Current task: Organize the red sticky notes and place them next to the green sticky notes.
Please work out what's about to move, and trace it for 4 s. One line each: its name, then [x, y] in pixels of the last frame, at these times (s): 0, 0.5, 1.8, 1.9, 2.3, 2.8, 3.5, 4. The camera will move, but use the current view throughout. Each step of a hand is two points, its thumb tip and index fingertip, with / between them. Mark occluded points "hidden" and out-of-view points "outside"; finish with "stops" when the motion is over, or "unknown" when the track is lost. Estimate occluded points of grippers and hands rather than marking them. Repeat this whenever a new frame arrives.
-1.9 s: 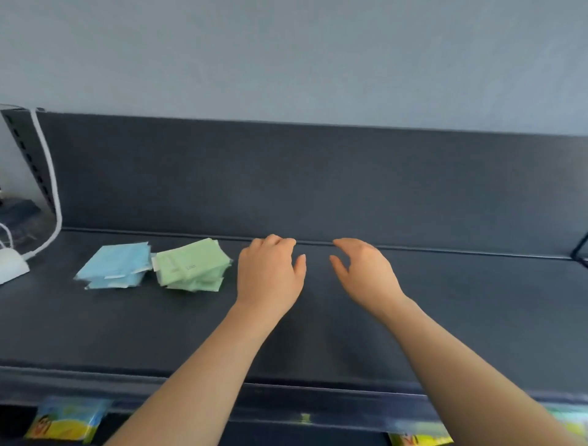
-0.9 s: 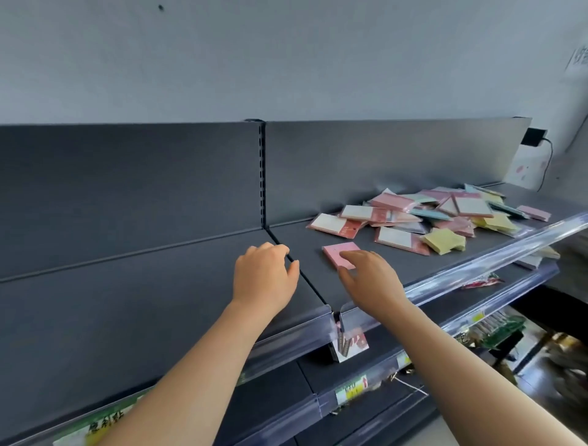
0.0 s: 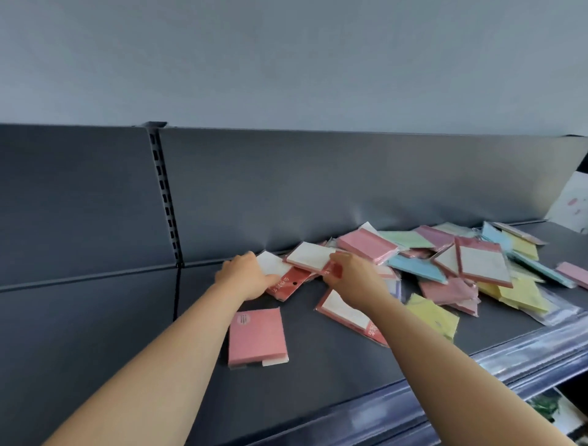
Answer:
red sticky note packs: [282, 275] [282, 279] [166, 318] [106, 338] outside outside outside outside
red sticky note pack: [315, 258] [302, 258] hidden hidden hidden hidden hidden hidden
left hand: [281, 278]/[251, 265] [256, 257]/[250, 269] [128, 329]/[127, 319] [54, 362]/[48, 348] outside outside outside outside
right hand: [330, 274]/[336, 277] [324, 269]/[320, 269] [199, 306]/[203, 291] [142, 323]/[148, 307] outside outside outside outside

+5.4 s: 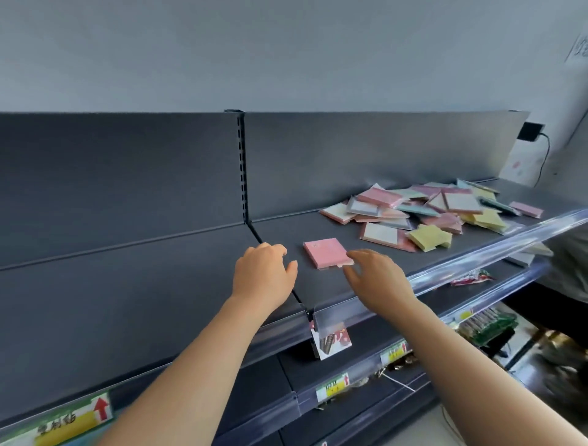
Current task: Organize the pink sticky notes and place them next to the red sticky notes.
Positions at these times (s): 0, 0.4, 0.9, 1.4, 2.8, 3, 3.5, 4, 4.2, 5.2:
pink sticky note packs: [327, 253] [327, 253] [327, 253] [327, 253] [331, 246] [333, 249] [312, 240] [203, 278] [114, 311] outside
left hand: [293, 257]/[284, 250] [320, 229]/[309, 229] [352, 207]/[341, 204] [358, 207]/[347, 202] [328, 246]/[309, 255] [327, 254]/[321, 255] [313, 257]/[299, 242] [206, 303]/[177, 287] [104, 345]/[95, 326] outside
right hand: [348, 262]/[347, 258] [370, 229]/[370, 236] [392, 207]/[388, 199] [398, 187]/[388, 188] [344, 251]/[336, 239] [342, 255]/[338, 236] [326, 249]/[318, 225] [227, 287]/[220, 276] [148, 312]/[142, 306] outside

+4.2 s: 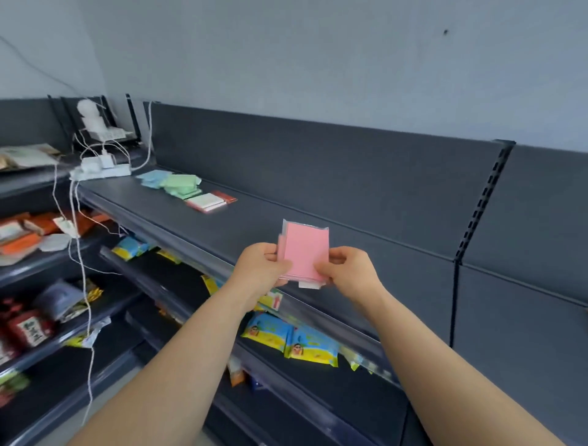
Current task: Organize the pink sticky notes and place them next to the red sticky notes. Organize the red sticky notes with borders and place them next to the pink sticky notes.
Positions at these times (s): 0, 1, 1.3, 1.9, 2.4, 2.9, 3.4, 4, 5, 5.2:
pink sticky note packs: [304, 253] [239, 207] stops
pink sticky note pack with white header: outside outside outside outside outside outside outside outside [558, 311] [558, 311]
left hand: [288, 265]/[291, 252] [225, 212]/[228, 205] [223, 208]/[223, 212] [229, 197]/[236, 196] [273, 229]/[285, 227] [406, 297]/[416, 286] [540, 330]/[538, 312] outside outside [587, 323]/outside
right hand: [318, 267]/[319, 261] [244, 213]/[248, 213] [243, 214]/[248, 217] [255, 209]/[273, 207] [297, 248]/[314, 250] [466, 343]/[494, 332] outside outside outside outside

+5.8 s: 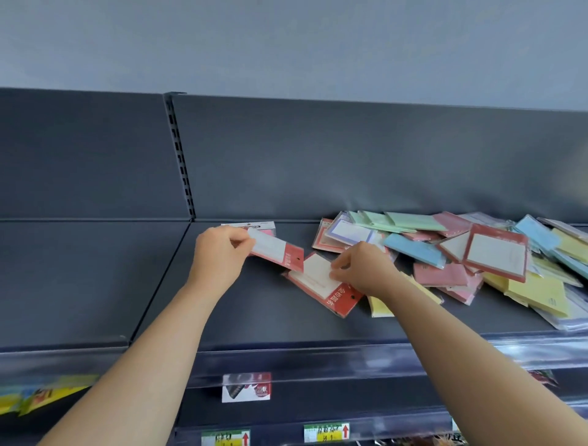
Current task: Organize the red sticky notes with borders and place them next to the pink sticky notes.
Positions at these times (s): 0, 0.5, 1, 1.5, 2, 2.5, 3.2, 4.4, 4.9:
red sticky note packs: [274, 249] [254, 271] [273, 289] [204, 270] outside outside outside outside outside
red sticky note pack: [323, 283] [293, 293] [299, 314] hidden hidden hidden hidden hidden hidden
left hand: [246, 239]/[250, 247] [221, 262]/[222, 248] [258, 300]/[238, 263] [179, 281]/[153, 256] outside outside outside outside outside
right hand: [334, 271]/[332, 271] [306, 267]/[312, 282] [287, 305]/[297, 286] [230, 275]/[222, 255] outside outside outside outside outside

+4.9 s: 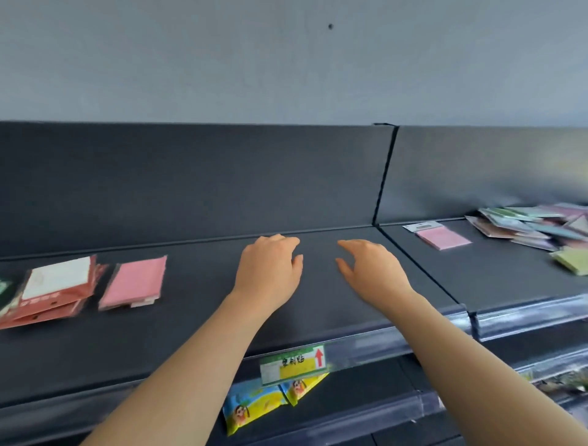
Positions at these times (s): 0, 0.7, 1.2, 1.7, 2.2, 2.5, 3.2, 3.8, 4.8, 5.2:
red-bordered sticky note packs: [490, 228] [490, 228] [490, 228] [490, 228] [502, 230] [489, 231] [494, 232] [470, 222] [263, 281] [221, 275]
purple-bordered sticky note pack: [507, 222] [507, 222] [507, 222] [503, 224] [474, 227] [456, 236] stops
left hand: [300, 249]/[296, 241] [446, 238]/[435, 230] [460, 242]/[447, 237] [497, 221]/[488, 225] [472, 224]/[465, 222] [449, 232]/[440, 229] [490, 226]/[489, 231] [489, 218]/[488, 219] [267, 302]/[245, 284] [211, 297]/[200, 287]
right hand: [340, 254]/[338, 238] [483, 245]/[475, 231] [525, 232]/[517, 229] [527, 235]/[517, 229] [536, 234]/[517, 233] [528, 235]/[508, 234] [524, 239]/[513, 230] [493, 229]/[487, 219] [296, 280]/[290, 256] [247, 280]/[246, 263]

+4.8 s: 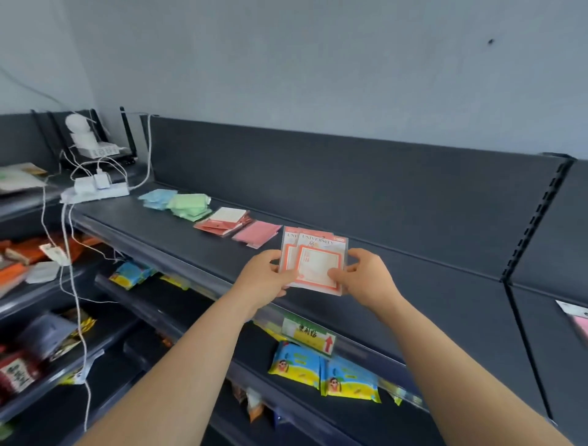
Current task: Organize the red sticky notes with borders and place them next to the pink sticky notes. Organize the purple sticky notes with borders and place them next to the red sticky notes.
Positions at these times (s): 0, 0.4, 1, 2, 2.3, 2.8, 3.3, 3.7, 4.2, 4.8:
red-bordered sticky note packs: [314, 262] [297, 248] [308, 252] [303, 252] [303, 252] hidden hidden hidden hidden hidden
left hand: [296, 269]/[292, 252] [276, 254]/[275, 247] [292, 253]/[291, 250] [414, 275]/[417, 268] [534, 315]/[526, 310] outside outside outside outside outside
right hand: [332, 269]/[343, 252] [308, 257]/[315, 246] [317, 259]/[320, 259] [458, 291]/[473, 280] outside outside outside outside outside outside

